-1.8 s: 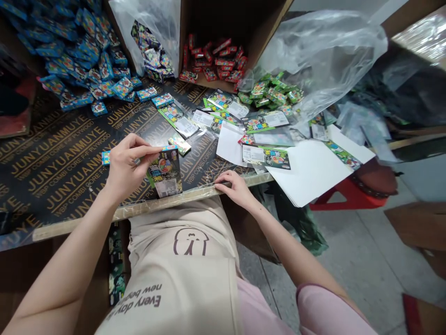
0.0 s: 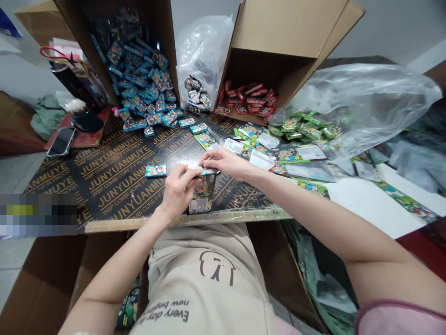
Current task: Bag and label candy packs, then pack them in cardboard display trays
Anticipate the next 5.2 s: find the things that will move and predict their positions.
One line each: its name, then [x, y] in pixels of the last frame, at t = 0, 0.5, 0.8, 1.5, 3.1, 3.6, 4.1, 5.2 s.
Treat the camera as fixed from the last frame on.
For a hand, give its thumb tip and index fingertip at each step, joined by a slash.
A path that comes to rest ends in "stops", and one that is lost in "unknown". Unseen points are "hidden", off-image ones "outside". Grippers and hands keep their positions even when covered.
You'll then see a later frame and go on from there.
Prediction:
clear candy bag with printed card: [202, 191] [201, 189] [200, 190] [199, 189] [125, 143] [122, 140] stops
clear candy bag with printed card: [301, 154] [301, 154] [301, 154] [301, 154] [301, 154] [301, 154] [318, 149] [203, 196]
left hand: [198, 177]/[200, 174] [199, 176]/[200, 174] [196, 175]/[198, 173] [198, 185]/[191, 169] [141, 151]/[131, 143] unknown
right hand: [197, 166]/[204, 168] [204, 166]/[203, 170] [202, 164]/[205, 158] [201, 182]/[199, 168] [245, 182]/[246, 169] [256, 185]/[257, 176] [313, 153]/[303, 150] [205, 197]/[205, 192]

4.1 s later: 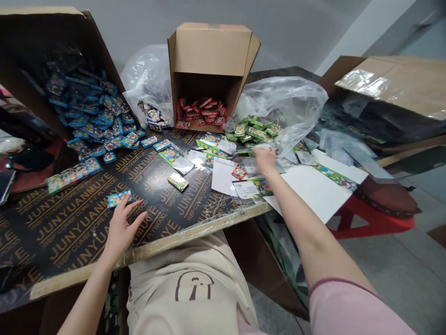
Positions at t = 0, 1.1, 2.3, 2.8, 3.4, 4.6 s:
clear candy bag with printed card: [263, 149] [161, 218] [165, 204] [161, 208] [160, 209] [117, 206]
left hand: [144, 211]/[141, 202] [156, 231]/[170, 214] [161, 215]/[163, 205] [137, 192]/[156, 191] [150, 202]/[149, 196] [91, 210]/[91, 211]
right hand: [259, 153]/[252, 151] [161, 221]/[165, 213] [172, 187]/[167, 184] [169, 183]/[162, 193] [168, 189]/[165, 188] [168, 173]/[165, 163]

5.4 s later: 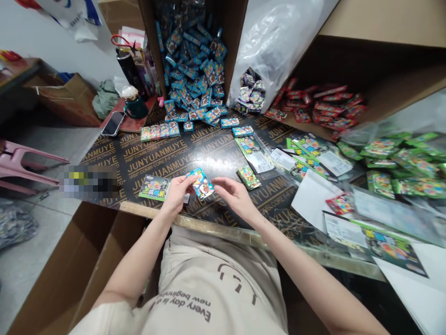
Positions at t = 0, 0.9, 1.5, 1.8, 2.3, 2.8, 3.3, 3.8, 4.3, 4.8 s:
clear candy bag with printed card: [163, 191] [167, 189] [191, 189] [202, 183] [205, 177] [215, 170] [214, 171] [213, 174] [209, 181] [208, 187]
blue candy pack: [201, 183] [216, 191] [221, 195] [227, 190] [228, 185] hidden hidden hidden hidden hidden
purple candy pack: hidden hidden hidden hidden hidden hidden hidden hidden [221, 108] [236, 172]
left hand: [199, 176]/[198, 183] [187, 207]/[190, 176] [201, 202]/[207, 168] [210, 198]/[217, 165] [212, 193]/[219, 160] [228, 185]/[231, 157] [230, 187]/[232, 163] [229, 188]/[230, 163] [228, 197]/[227, 170] [236, 167]/[233, 170]
right hand: [212, 190]/[210, 183] [216, 206]/[216, 178] [222, 210]/[222, 182] [231, 201]/[232, 174] [227, 197]/[233, 170] [242, 120]/[244, 114] [244, 77]/[244, 78] unknown

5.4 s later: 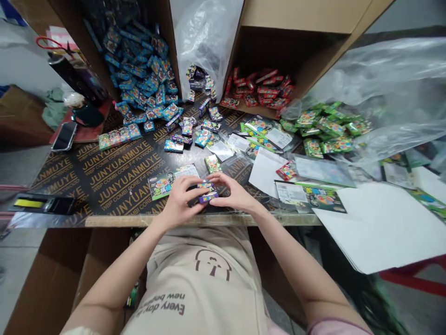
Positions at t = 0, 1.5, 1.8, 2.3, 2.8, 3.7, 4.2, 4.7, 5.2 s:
clear candy bag with printed card: [174, 182] [181, 190] [178, 195] [178, 196] [180, 193] [176, 191] [178, 193] [181, 192] [176, 194]
purple candy pack: [208, 194] [200, 183] hidden hidden hidden hidden hidden hidden hidden
red candy pack: hidden hidden hidden hidden hidden [204, 178] [219, 174] [208, 188] hidden
left hand: [206, 201]/[205, 184] [194, 199]/[186, 164] [193, 200]/[190, 173] [193, 201]/[192, 177] [193, 200]/[193, 175] [201, 176]/[199, 174] [193, 205]/[191, 174] [189, 205]/[187, 170] [199, 204]/[203, 185]
right hand: [209, 203]/[206, 177] [204, 201]/[205, 169] [261, 169]/[264, 160] [273, 158]/[280, 155] [264, 105]/[269, 84] [215, 182]/[203, 169] [215, 187]/[219, 163] [206, 198]/[215, 162] [222, 166]/[222, 169]

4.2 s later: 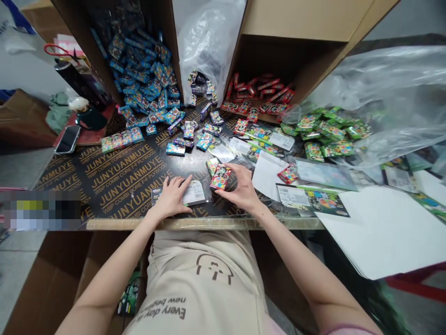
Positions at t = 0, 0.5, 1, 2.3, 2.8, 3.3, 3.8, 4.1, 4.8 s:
clear candy bag with printed card: [180, 195] [182, 195] [177, 197] [176, 197] [173, 194] [180, 183] [204, 194] [206, 195] [217, 198]
green candy pack: [213, 166] [213, 166] [217, 173] [211, 183] [212, 184] [199, 169] [198, 170] [202, 170] [209, 174]
red candy pack: [221, 177] [209, 190] hidden hidden hidden hidden hidden hidden hidden
left hand: [195, 208]/[192, 176] [191, 208]/[188, 172] [200, 207]/[204, 187] [198, 191]/[195, 177] [181, 206]/[182, 181] [187, 191]/[179, 166] [183, 174]/[194, 175] [190, 169]/[196, 170] [207, 177]/[203, 176]
right hand: [217, 190]/[220, 166] [208, 201]/[217, 164] [224, 169]/[224, 172] [212, 197]/[214, 169] [211, 198]/[210, 173] [203, 183]/[209, 157] [205, 159]/[213, 153] [214, 163]/[217, 153] [219, 171]/[219, 172]

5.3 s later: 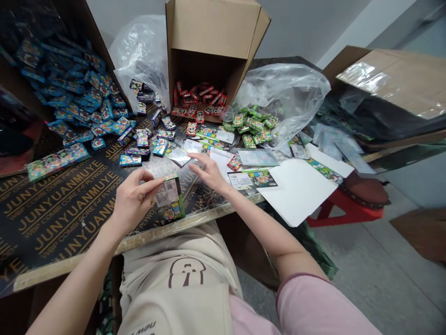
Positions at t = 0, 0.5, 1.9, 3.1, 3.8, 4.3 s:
left hand: [159, 184]/[167, 179] [145, 175]/[147, 174] [145, 176]/[146, 173] [149, 173]/[148, 170] [156, 179]/[160, 176] [153, 176]/[155, 172]
right hand: [194, 166]/[189, 159] [222, 156]/[219, 157] [212, 156]/[212, 156] [213, 160]/[210, 164] [155, 174]/[163, 173] [179, 162]/[175, 155]

